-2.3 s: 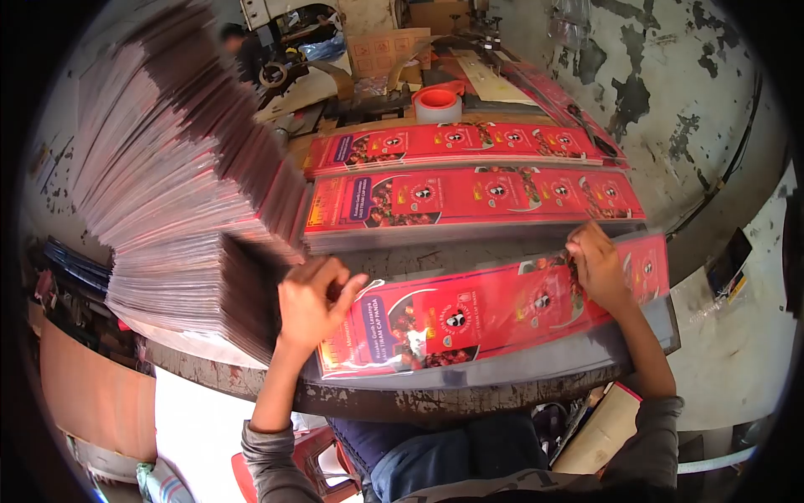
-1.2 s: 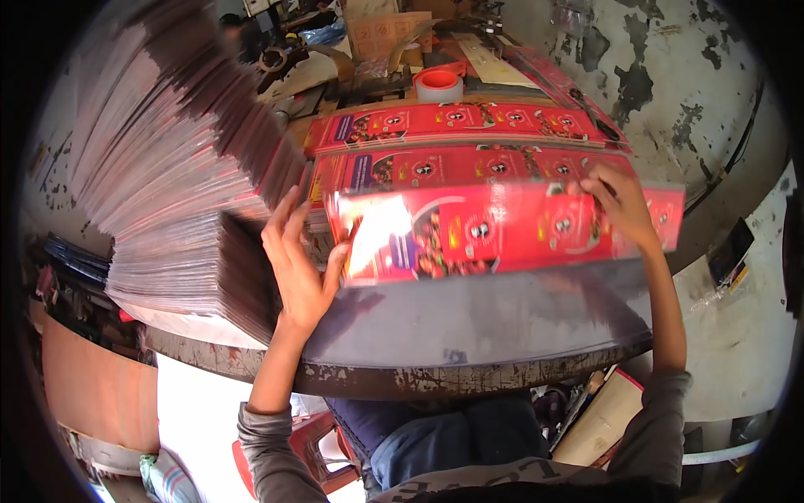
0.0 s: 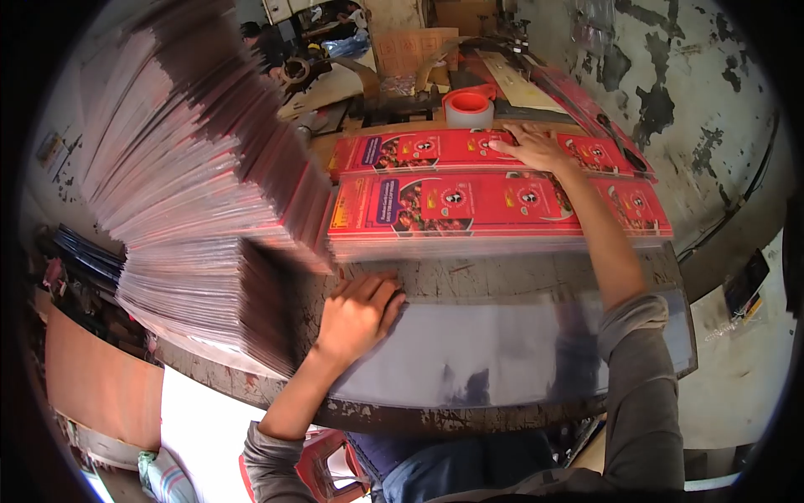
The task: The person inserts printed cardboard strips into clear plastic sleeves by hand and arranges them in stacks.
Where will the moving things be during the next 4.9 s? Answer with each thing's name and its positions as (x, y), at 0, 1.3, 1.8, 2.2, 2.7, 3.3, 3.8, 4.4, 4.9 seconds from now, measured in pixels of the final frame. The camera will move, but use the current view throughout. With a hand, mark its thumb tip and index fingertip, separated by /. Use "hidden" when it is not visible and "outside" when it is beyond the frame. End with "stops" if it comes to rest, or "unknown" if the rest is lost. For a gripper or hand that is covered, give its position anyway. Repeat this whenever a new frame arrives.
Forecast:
red printed cardboard strip: (480, 148) (647, 129) (582, 131) (512, 144) (501, 150) (545, 281) (546, 274) (533, 273) (523, 264)
clear plastic sleeve: (502, 352) (502, 352) (515, 351) (513, 363) (518, 355) (529, 339) (523, 335) (508, 339) (500, 334)
left hand: (397, 298)/(391, 292) (400, 332)/(388, 295) (424, 332)/(409, 308) (404, 332)/(415, 324) (397, 322)/(396, 325) (387, 324)/(367, 316) (362, 282)/(350, 266) (352, 276)/(361, 271) (358, 278)/(366, 274)
right hand: (490, 147)/(509, 124) (664, 59)/(656, 69) (603, 49)/(592, 57) (539, 29)/(536, 52) (563, 147)/(558, 136) (603, 274)/(613, 255) (607, 266)/(618, 254) (598, 274)/(604, 252) (501, 244)/(498, 199)

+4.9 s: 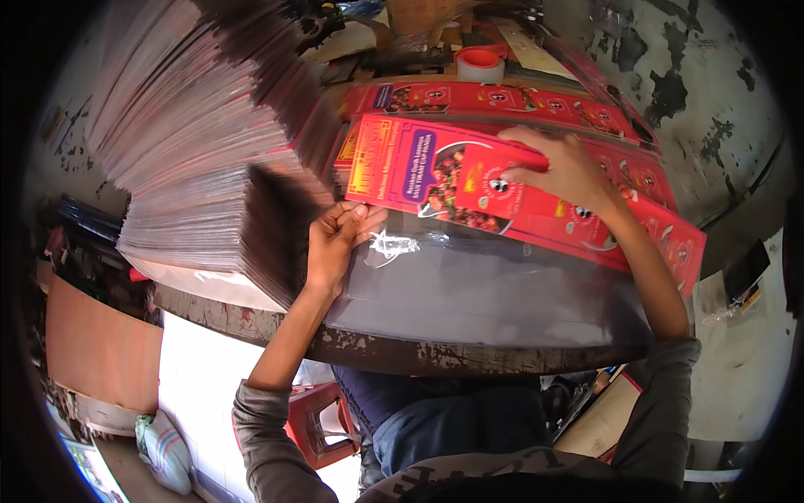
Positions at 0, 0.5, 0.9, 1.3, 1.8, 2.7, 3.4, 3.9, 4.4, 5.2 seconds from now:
red printed cardboard strip: (528, 196) (532, 226) (531, 262) (519, 254) (513, 250) (515, 276) (517, 273) (517, 281) (520, 283) (506, 146)
clear plastic sleeve: (502, 270) (516, 266) (530, 269) (517, 262) (512, 259) (515, 279) (517, 276) (517, 283) (520, 284) (506, 147)
left hand: (362, 206)/(370, 204) (356, 205)/(364, 203) (378, 244)/(361, 196) (411, 280)/(409, 207) (411, 267)/(398, 207) (408, 259)/(393, 232) (406, 245)/(393, 234) (398, 245)/(391, 233) (397, 240)/(387, 232) (399, 235)/(391, 200)
right hand: (506, 178)/(505, 137) (506, 209)/(501, 172) (563, 298)/(561, 226) (591, 280)/(608, 220) (589, 274)/(605, 212) (590, 274)/(610, 232) (600, 247)/(614, 236) (603, 243)/(615, 237) (611, 236)/(618, 235) (590, 127)/(597, 130)

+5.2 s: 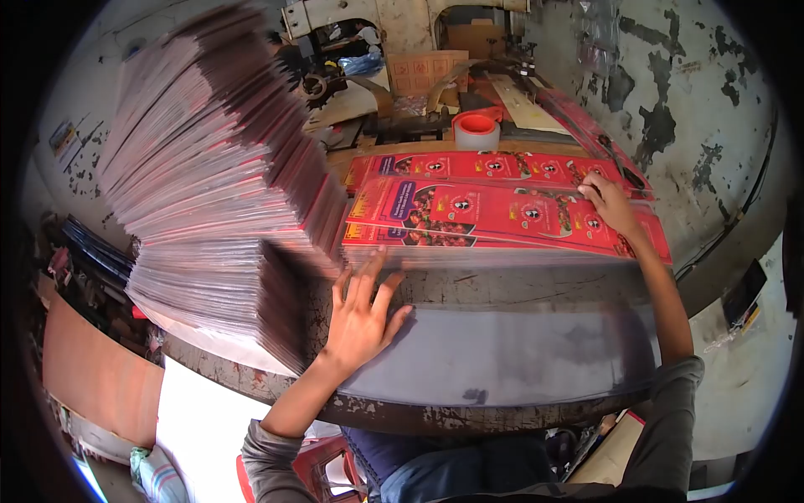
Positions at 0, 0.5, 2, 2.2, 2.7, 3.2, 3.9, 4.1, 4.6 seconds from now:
red printed cardboard strip: (490, 166) (490, 166) (610, 109) (626, 127) (463, 120) (464, 124) (501, 143) (514, 102) (379, 148)
clear plastic sleeve: (502, 355) (502, 355) (502, 355) (502, 355) (510, 359) (512, 360) (518, 359) stops
right hand: (581, 188)/(588, 190) (571, 188)/(579, 188) (644, 113)/(649, 108) (647, 107)/(636, 114) (510, 103)/(501, 116) (511, 118)/(511, 125) (558, 147)/(551, 148) (575, 79)/(558, 101) (492, 186)/(496, 187)

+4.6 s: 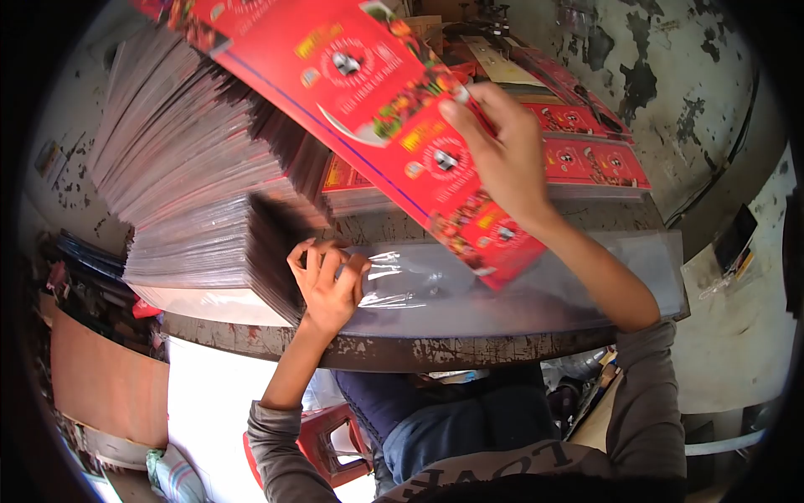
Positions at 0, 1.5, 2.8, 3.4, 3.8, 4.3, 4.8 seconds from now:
red printed cardboard strip: (345, 82) (505, 209) stops
clear plastic sleeve: (502, 283) (484, 277) (476, 270) (473, 269) (476, 270) (474, 271) (482, 269)
left hand: (360, 262)/(359, 260) (340, 239)/(325, 221) (330, 234)/(332, 227) (328, 233)/(331, 222) (332, 234)/(332, 223) (330, 235)/(335, 229) (334, 235)/(340, 231)
right hand: (448, 102)/(455, 108) (593, 204)/(601, 200) (595, 201)/(603, 196) (593, 205)/(599, 198) (592, 203)/(603, 199) (596, 204)/(608, 200) (561, 193)/(568, 178)

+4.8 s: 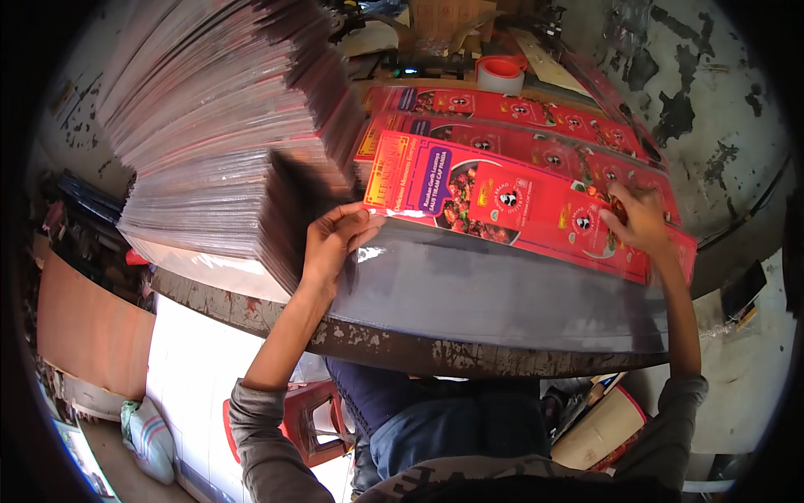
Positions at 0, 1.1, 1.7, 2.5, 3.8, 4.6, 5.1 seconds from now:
red printed cardboard strip: (543, 210) (546, 235) (551, 221) (543, 228) (542, 254) (538, 275) (538, 277)
clear plastic sleeve: (515, 274) (517, 292) (524, 285) (525, 289) (537, 283) stops
left hand: (361, 211)/(367, 207) (372, 224)/(375, 209) (380, 227)/(391, 223) (389, 236)/(394, 237) (463, 293)/(455, 214) (457, 277)/(452, 226) (438, 235)/(431, 226)
right hand: (603, 211)/(614, 198) (477, 196)/(482, 167) (487, 167)/(502, 154) (471, 187)/(491, 166) (569, 288)/(585, 226) (567, 273)/(583, 239) (582, 243)/(594, 240)

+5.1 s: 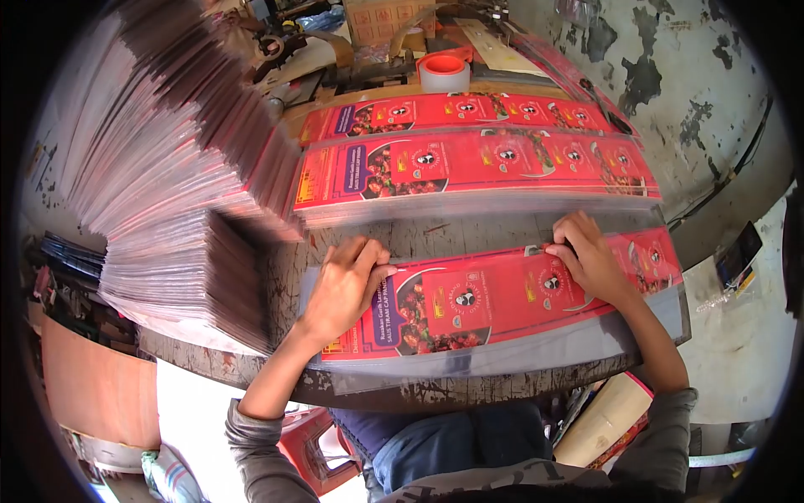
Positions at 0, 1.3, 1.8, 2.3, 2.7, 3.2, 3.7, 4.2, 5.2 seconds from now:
red printed cardboard strip: (505, 294) (475, 165) stops
clear plastic sleeve: (505, 301) (475, 165) stops
red printed cardboard strip: (462, 112) (462, 112) (462, 112) (456, 110) (449, 95) (635, 47) (487, 32) (408, 38) (545, 193)
clear plastic sleeve: (509, 355) (509, 355) (509, 355) (509, 355) (509, 355) (494, 312) (502, 309) (493, 312) (486, 319)
left hand: (389, 269)/(379, 261) (360, 251)/(350, 211) (358, 247)/(340, 214) (359, 247)/(344, 218) (356, 244)/(341, 219) (387, 313)/(376, 263) (376, 276)/(378, 271) (362, 267)/(363, 265) (348, 284)/(331, 245)
right hand: (551, 248)/(564, 243) (511, 125)/(519, 124) (485, 117)/(494, 90) (482, 122)/(492, 92) (499, 92)/(504, 58) (650, 23)/(641, 19) outside (444, 5)/outside (623, 223)/(619, 185)

